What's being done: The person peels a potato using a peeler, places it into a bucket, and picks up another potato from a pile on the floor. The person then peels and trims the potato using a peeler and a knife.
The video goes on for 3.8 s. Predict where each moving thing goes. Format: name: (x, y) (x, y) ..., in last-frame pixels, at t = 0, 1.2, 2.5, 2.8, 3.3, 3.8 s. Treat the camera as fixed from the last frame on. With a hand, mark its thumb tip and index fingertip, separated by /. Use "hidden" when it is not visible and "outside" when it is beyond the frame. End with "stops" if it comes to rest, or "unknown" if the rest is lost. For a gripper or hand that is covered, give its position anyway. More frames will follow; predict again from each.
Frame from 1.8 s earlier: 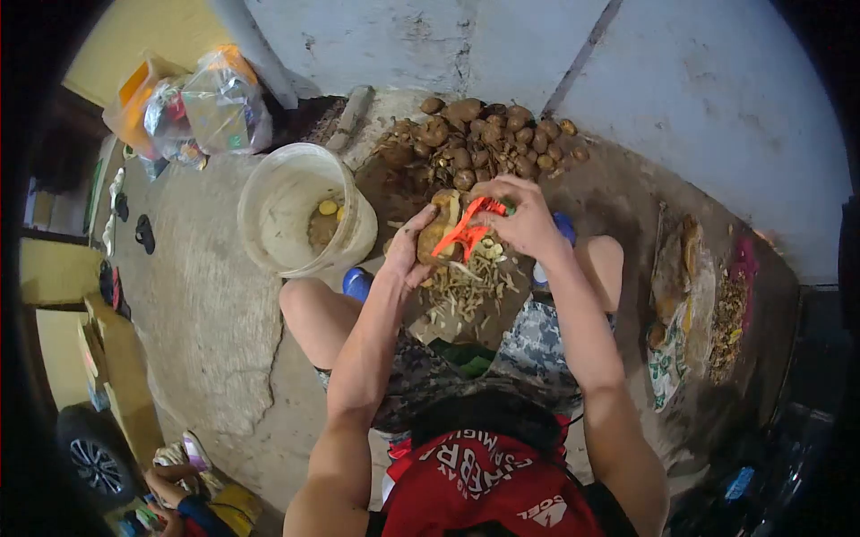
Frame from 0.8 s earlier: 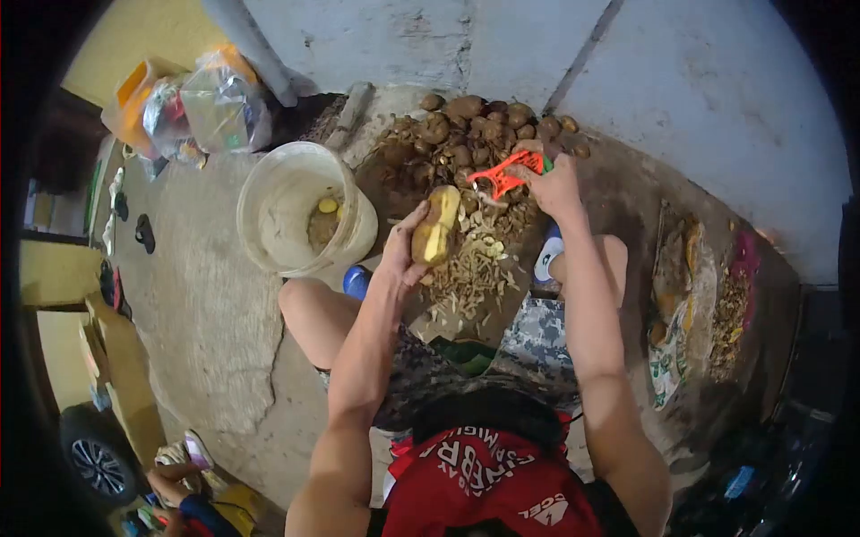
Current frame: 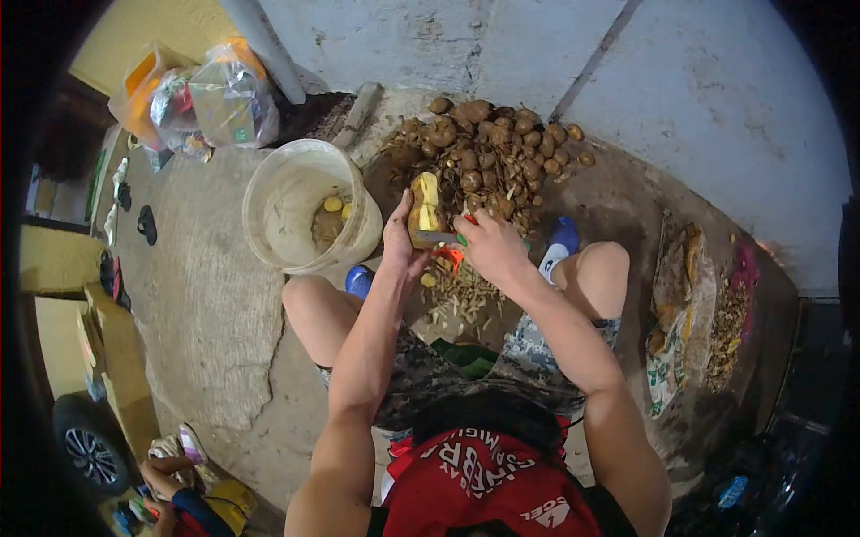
large elongated potato: (425, 209) (417, 207) (445, 216) (446, 219) (416, 201) (427, 204)
orange Y-shaped peeler: (453, 254) (459, 285) (462, 282) (481, 278) (471, 258) (458, 250)
green-handled knife: (454, 239) (473, 246) (475, 239) (482, 231) (488, 229) (451, 231)
left hand: (404, 193)/(428, 191) (401, 186)/(420, 181) (432, 191)/(441, 179) (432, 191)/(437, 179) (394, 184)/(418, 178) (406, 187)/(420, 178)
right hand: (466, 248)/(462, 224) (455, 287)/(462, 256) (458, 286)/(483, 252) (477, 287)/(489, 243) (467, 262)/(488, 226) (468, 231)/(467, 221)

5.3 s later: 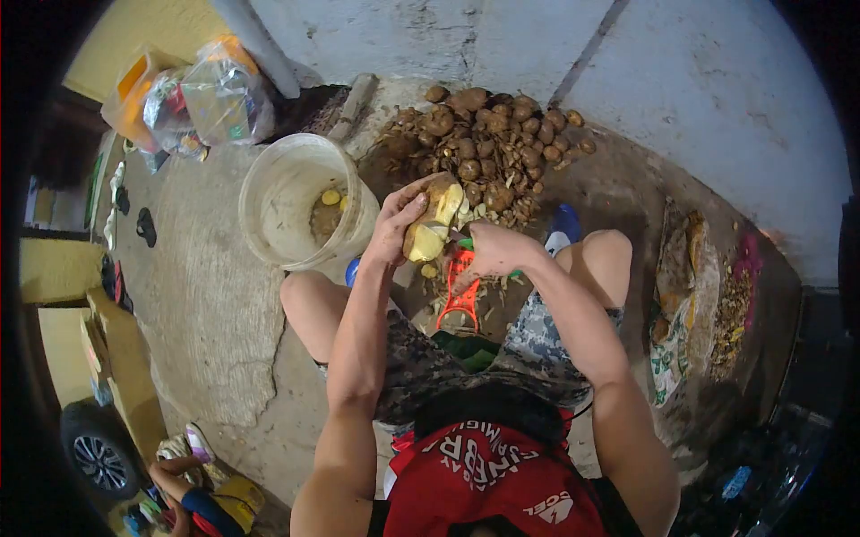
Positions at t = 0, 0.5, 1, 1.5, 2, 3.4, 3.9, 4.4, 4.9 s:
large elongated potato: (434, 219) (422, 196) (412, 191) (424, 193) (412, 194) (444, 223) (449, 229) (427, 204) (425, 209)
orange Y-shaped peeler: (461, 291) (449, 263) (468, 237) (465, 212) (478, 190) (496, 172) (502, 171) (457, 216) (511, 165)
green-handled knife: (465, 242) (460, 230) (484, 216) (486, 196) (525, 172) (534, 156) (539, 155) (504, 196) (552, 150)
left hand: (425, 194)/(440, 178) (407, 175)/(417, 164) (391, 178)/(413, 171) (396, 181)/(422, 175) (388, 181)/(402, 172) (439, 202)/(451, 202) (440, 201)/(454, 195) (412, 187)/(432, 185) (410, 191)/(432, 186)
right hand: (457, 294)/(457, 261) (451, 264)/(469, 229) (466, 238)/(479, 206) (475, 209)/(481, 187) (487, 183)/(493, 172) (512, 158)/(516, 143) (520, 154)/(528, 140) (477, 191)/(478, 174) (525, 150)/(535, 144)

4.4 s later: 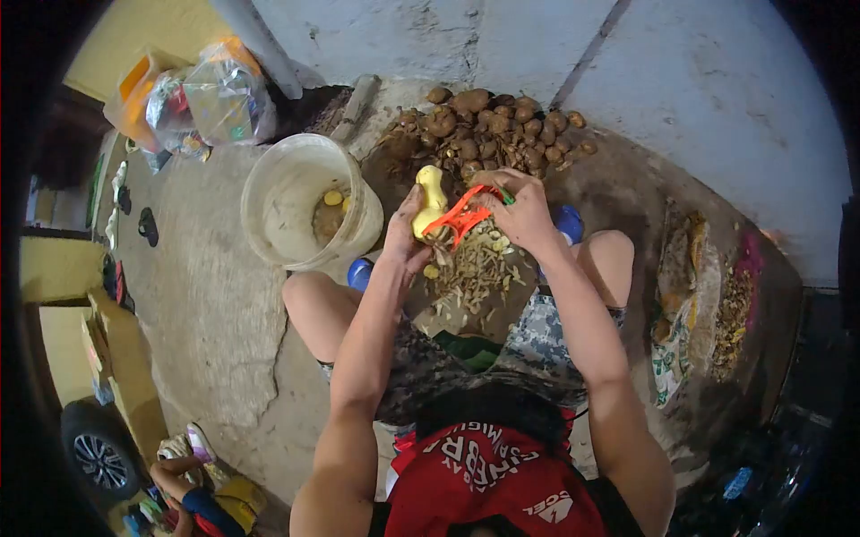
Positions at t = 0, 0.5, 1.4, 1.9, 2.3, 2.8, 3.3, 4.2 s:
large elongated potato: (430, 204) (428, 209) (455, 231) (447, 230) (431, 210) (408, 203) (407, 206) (438, 213)
orange Y-shaped peeler: (461, 216) (513, 165) (508, 165) (500, 181) (507, 168) (477, 190) (448, 209) (471, 202)
green-handled knife: (507, 196) (554, 151) (551, 150) (538, 162) (551, 152) (522, 166) (488, 197) (505, 174)
left hand: (415, 187)/(435, 185) (414, 191)/(435, 186) (442, 208)/(457, 202) (446, 215)/(454, 202) (423, 195)/(436, 182) (392, 189)/(401, 183) (400, 190)/(396, 187) (440, 194)/(446, 185)
right hand: (480, 191)/(481, 174) (527, 151)/(537, 144) (520, 152)/(524, 141) (513, 162)/(512, 146) (523, 154)/(534, 145) (485, 177)/(493, 167) (463, 194)/(469, 179) (482, 182)/(480, 167)

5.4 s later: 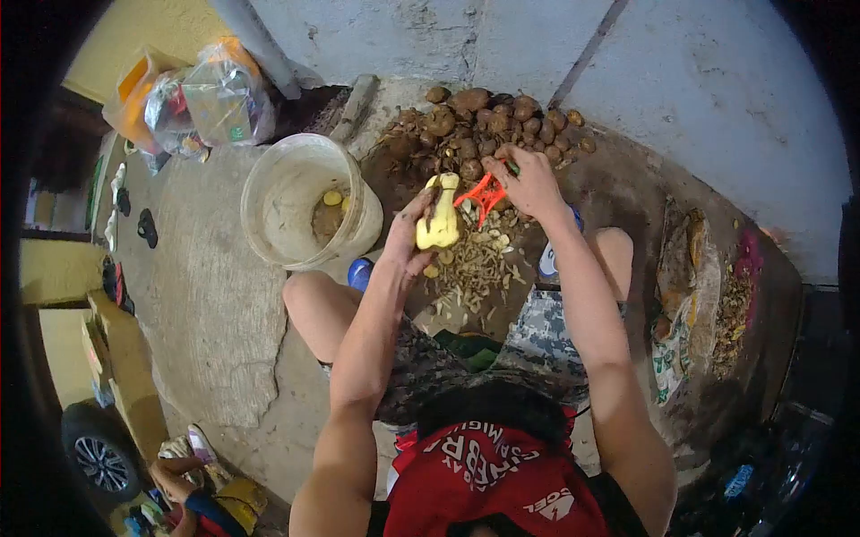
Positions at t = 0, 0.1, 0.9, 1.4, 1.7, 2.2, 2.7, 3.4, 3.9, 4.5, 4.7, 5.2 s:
large elongated potato: (439, 213) (443, 215) (448, 223) (444, 224) (451, 228) (449, 219) (450, 219) (455, 221) (455, 223) (437, 211) stops
orange Y-shaped peeler: (484, 195) (483, 193) (483, 214) (502, 184) (485, 200) (476, 220) (473, 228) (476, 227) (473, 232) (500, 191) (466, 226) (485, 201)
green-handled knife: (511, 165) (502, 160) (506, 173) (531, 148) (510, 163) (500, 184) (495, 192) (493, 196) (487, 200) (536, 156) (490, 199) (520, 169)
left hand: (426, 192)/(444, 187) (430, 196)/(445, 188) (444, 205)/(460, 205) (432, 200)/(451, 197) (440, 203)/(458, 204) (440, 193)/(459, 192) (444, 198)/(461, 194) (443, 194)/(464, 194) (437, 195)/(451, 188) (428, 194)/(446, 192) (428, 194)/(444, 194) (427, 195)/(452, 196)
right hand: (488, 165)/(503, 156) (491, 164)/(504, 150) (488, 182)/(498, 162) (512, 150)/(527, 138) (494, 169)/(505, 150) (484, 186)/(493, 169) (480, 199)/(489, 177) (489, 193)/(496, 179) (478, 205)/(485, 183) (513, 155)/(523, 149) (478, 194)/(488, 176) (495, 172)/(506, 158)

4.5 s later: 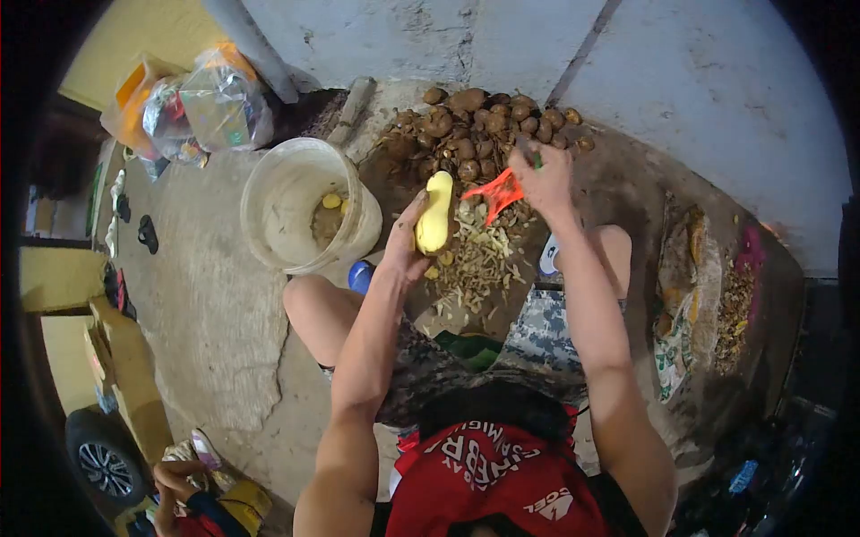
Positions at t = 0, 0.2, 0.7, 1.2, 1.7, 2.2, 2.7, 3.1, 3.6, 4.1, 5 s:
large elongated potato: (434, 213) (438, 212) (434, 213) (451, 231) (447, 223) (435, 214) (458, 240) (432, 211) (453, 245) (447, 221) (445, 220)
orange Y-shaped peeler: (497, 192) (463, 228) (482, 203) (507, 173) (473, 217) (468, 219) (506, 178) (469, 224) (513, 174) (468, 224) (469, 228)
green-handled knife: (532, 156) (487, 200) (517, 169) (535, 144) (497, 184) (500, 185) (536, 149) (498, 190) (545, 142) (487, 188) (484, 190)
left hand: (425, 196)/(443, 193) (425, 196)/(442, 195) (424, 198)/(449, 198) (442, 213)/(458, 213) (438, 207)/(454, 205) (421, 205)/(448, 199) (449, 216)/(467, 214) (420, 198)/(440, 193) (446, 213)/(465, 212) (437, 199)/(453, 193) (436, 196)/(455, 194)
right hand: (509, 155)/(520, 149) (475, 195)/(484, 178) (491, 173)/(502, 159) (517, 149)/(535, 134) (483, 189)/(493, 173) (478, 191)/(491, 175) (518, 150)/(535, 133) (480, 191)/(492, 176) (524, 148)/(541, 137) (478, 195)/(485, 176) (476, 199)/(482, 181)

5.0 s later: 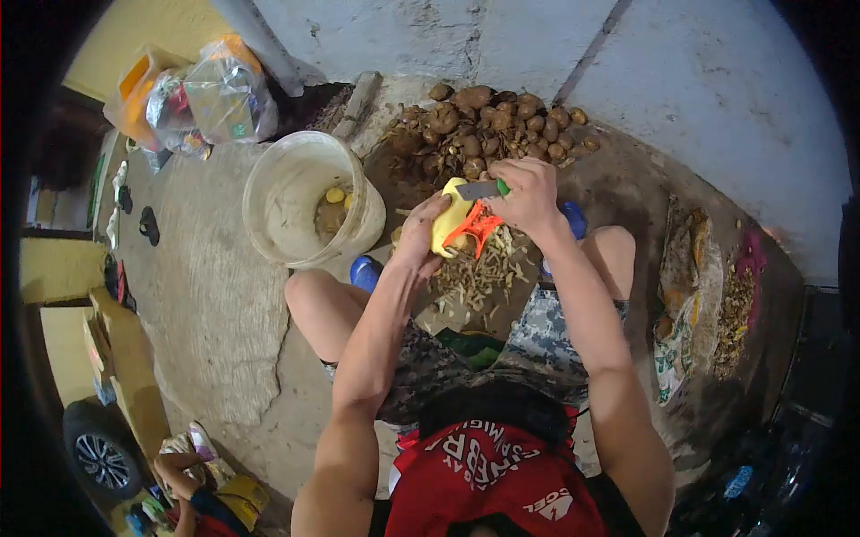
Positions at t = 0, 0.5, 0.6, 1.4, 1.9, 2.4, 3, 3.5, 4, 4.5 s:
large elongated potato: (451, 217) (445, 215) (446, 211) (457, 227) (452, 221) (453, 226) (455, 228) (463, 237) (448, 215) (444, 217)
orange Y-shaped peeler: (476, 226) (507, 187) (481, 216) (491, 206) (478, 230) (520, 175) (505, 191) (511, 183) (478, 229) (502, 195)
green-handled knife: (492, 188) (542, 152) (508, 181) (515, 174) (497, 195) (552, 143) (536, 154) (537, 145) (500, 191) (537, 156)
left hand: (443, 193)/(462, 191) (431, 196)/(450, 196) (431, 194)/(452, 192) (448, 199)/(467, 204) (443, 197)/(463, 200) (446, 203)/(461, 209) (441, 200)/(460, 203) (456, 211)/(472, 204) (439, 194)/(457, 195) (433, 199)/(455, 198)
right hand: (484, 197)/(491, 178) (518, 158)/(533, 143) (489, 187)/(499, 167) (503, 180)/(511, 159) (487, 200)/(495, 180) (539, 143)/(556, 133) (514, 161)/(528, 142) (521, 150)/(539, 134) (490, 190)/(499, 172) (510, 164)/(524, 145)

